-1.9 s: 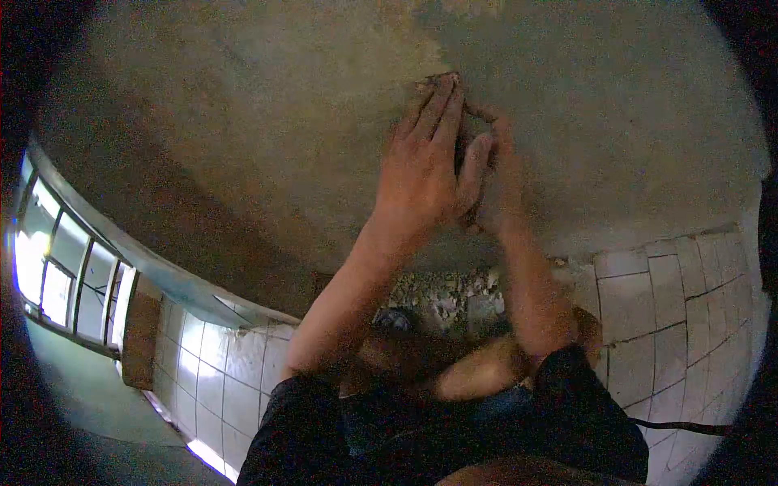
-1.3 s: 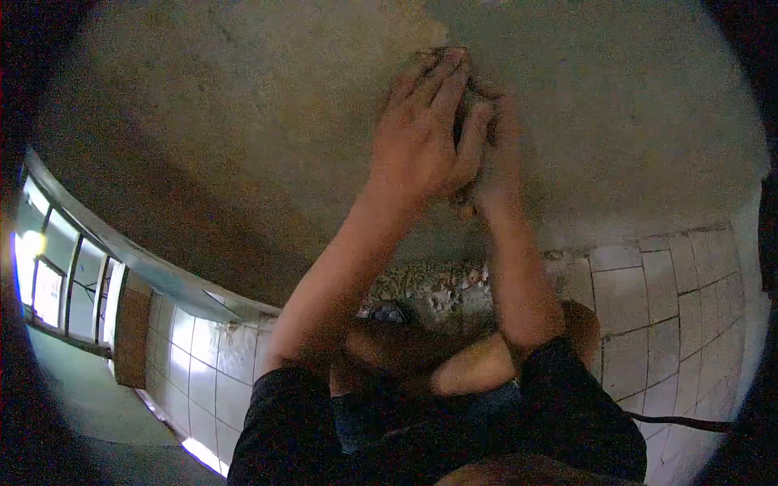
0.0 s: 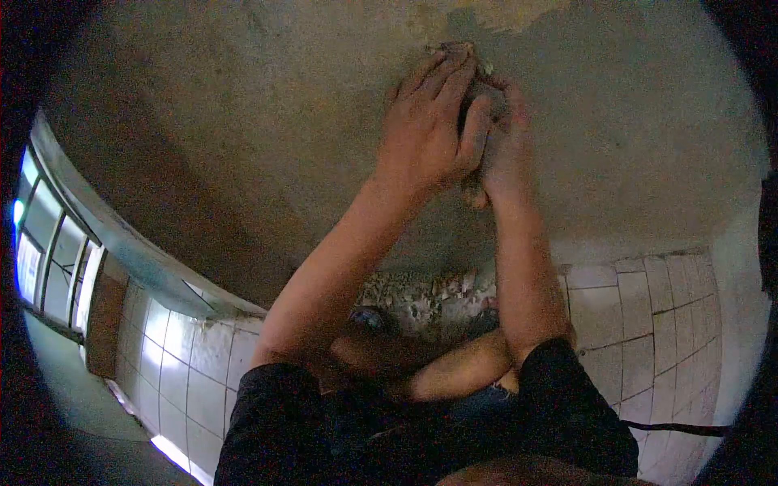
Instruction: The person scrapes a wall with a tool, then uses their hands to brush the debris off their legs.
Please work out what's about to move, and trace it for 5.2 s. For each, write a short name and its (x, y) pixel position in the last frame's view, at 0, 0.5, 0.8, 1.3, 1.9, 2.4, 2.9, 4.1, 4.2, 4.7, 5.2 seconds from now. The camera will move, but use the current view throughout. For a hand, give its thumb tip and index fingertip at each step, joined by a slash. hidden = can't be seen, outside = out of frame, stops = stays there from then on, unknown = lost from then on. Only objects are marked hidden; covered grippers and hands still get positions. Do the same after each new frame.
metal paint scraper with wooden handle: (467, 114) (461, 110) (456, 103) (430, 194) (456, 233) (470, 182) (434, 158) (445, 130) (452, 120) (437, 131) (459, 131)
left hand: (481, 101)/(467, 60) (476, 99)/(459, 58) (475, 89)/(459, 50) (421, 183)/(404, 165) (345, 281)/(345, 268) (410, 236)/(400, 202) (479, 168)/(448, 115) (471, 129)/(456, 95) (469, 123)/(456, 91) (473, 136)/(456, 92) (492, 145)/(471, 87)
right hand: (488, 90)/(480, 76) (488, 82)/(466, 72) (480, 75)/(467, 68) (440, 208)/(444, 182) (455, 246)/(459, 236) (474, 202)/(470, 174) (445, 182)/(438, 173) (456, 158)/(441, 162) (456, 143)/(443, 149) (448, 168)/(436, 167) (467, 146)/(450, 146)

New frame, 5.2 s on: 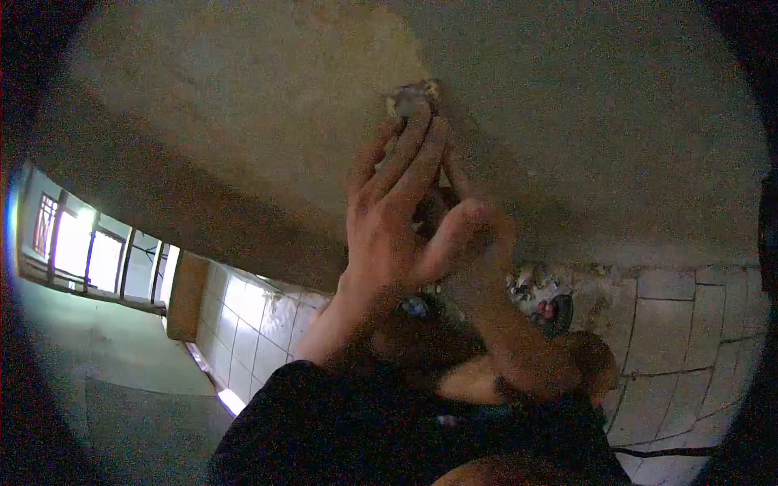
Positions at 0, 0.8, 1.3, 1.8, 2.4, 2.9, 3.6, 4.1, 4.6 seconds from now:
metal paint scraper with wooden handle: (438, 176) (435, 181) (437, 176) (439, 182) (508, 280) (435, 245) (431, 205) (421, 194) (425, 196)
left hand: (475, 204)/(436, 120) (473, 187)/(436, 108) (458, 199)/(433, 129) (438, 221)/(398, 150) (427, 320)/(424, 300) (402, 267)/(385, 227) (427, 225)/(415, 169) (413, 215)/(403, 157) (424, 215)/(417, 163)
right hand: (463, 185)/(442, 184) (466, 176)/(440, 172) (444, 189)/(442, 167) (488, 182)/(487, 171) (503, 283)/(507, 272) (440, 239)/(452, 178) (435, 210)/(445, 148) (410, 200)/(433, 134) (425, 200)/(434, 139)

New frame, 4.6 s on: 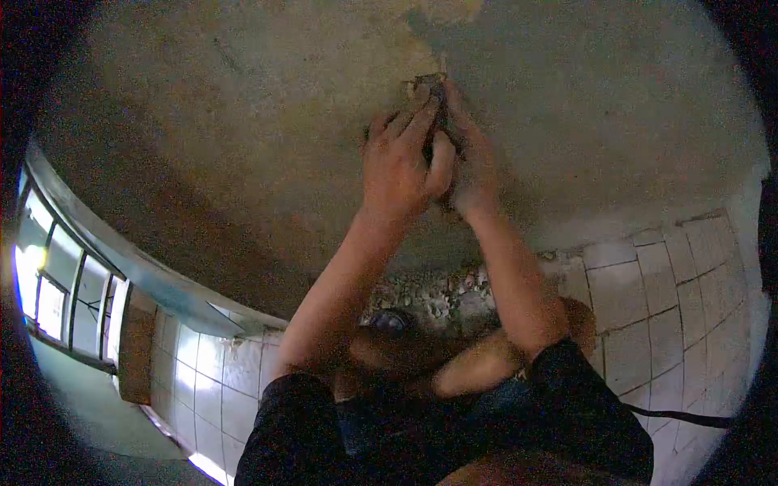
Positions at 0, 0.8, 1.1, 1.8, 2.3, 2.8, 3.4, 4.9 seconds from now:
metal paint scraper with wooden handle: (438, 128) (439, 140) (471, 238) (459, 130) (460, 120) (453, 113) (461, 101) (444, 104)
left hand: (439, 143)/(431, 103) (443, 146)/(423, 118) (414, 255)/(408, 253) (471, 134)/(451, 82) (459, 106)/(440, 72) (458, 87)/(437, 49) (455, 95)/(452, 65) (438, 89)/(439, 55)
right hand: (438, 131)/(444, 84) (445, 142)/(448, 101) (469, 249)/(450, 223) (458, 138)/(451, 108) (461, 131)/(446, 101) (474, 106)/(444, 112) (480, 99)/(458, 87) (460, 90)/(444, 82)

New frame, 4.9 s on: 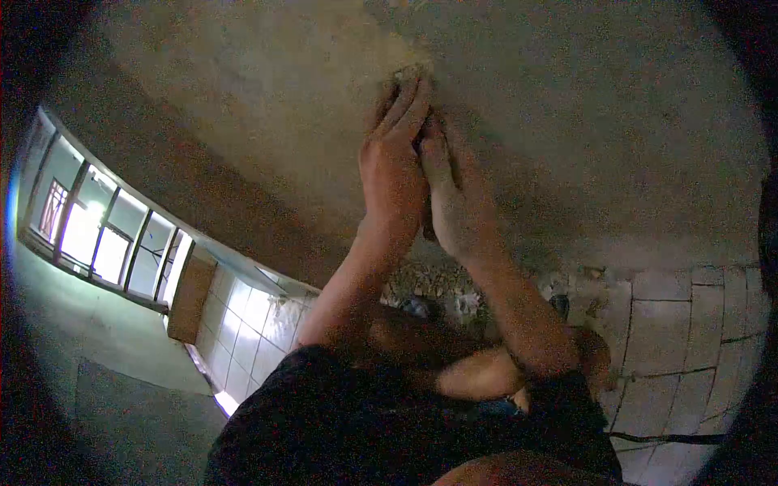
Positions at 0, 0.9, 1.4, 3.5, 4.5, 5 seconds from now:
metal paint scraper with wooden handle: (423, 140) (413, 135) (410, 137) (522, 304) (494, 255) (469, 196)
left hand: (420, 121)/(422, 80) (415, 115)/(420, 74) (410, 117)/(416, 67) (426, 271)/(434, 260) (416, 288)/(415, 277) (360, 227)/(349, 195)
right hand: (427, 132)/(433, 108) (422, 128)/(424, 100) (410, 123)/(422, 89) (504, 306)/(520, 297) (491, 265)/(502, 273) (463, 215)/(478, 186)

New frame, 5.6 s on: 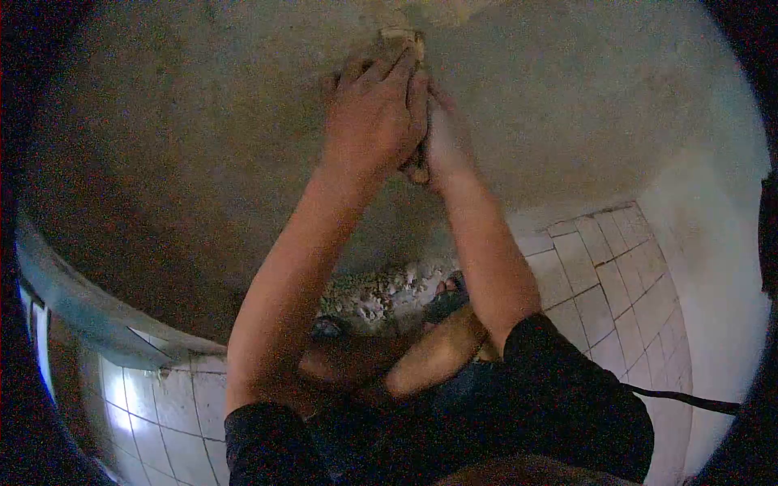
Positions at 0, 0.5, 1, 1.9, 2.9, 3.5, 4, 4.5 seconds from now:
metal paint scraper with wooden handle: (413, 103) (417, 106) (438, 71) (414, 101) (406, 119) (437, 218) (481, 241) (550, 268)
left hand: (418, 80)/(409, 51) (429, 70)/(410, 52) (388, 111)/(375, 69) (441, 93)/(416, 53) (428, 116)/(401, 82) (257, 360)/(242, 343) (258, 426)/(271, 409) (279, 427)/(298, 420)
right hand: (428, 76)/(405, 66) (440, 71)/(408, 77) (431, 86)/(432, 83) (428, 80)/(385, 76) (426, 136)/(401, 131) (443, 226)/(445, 211) (471, 244)/(471, 241) (554, 279)/(548, 259)

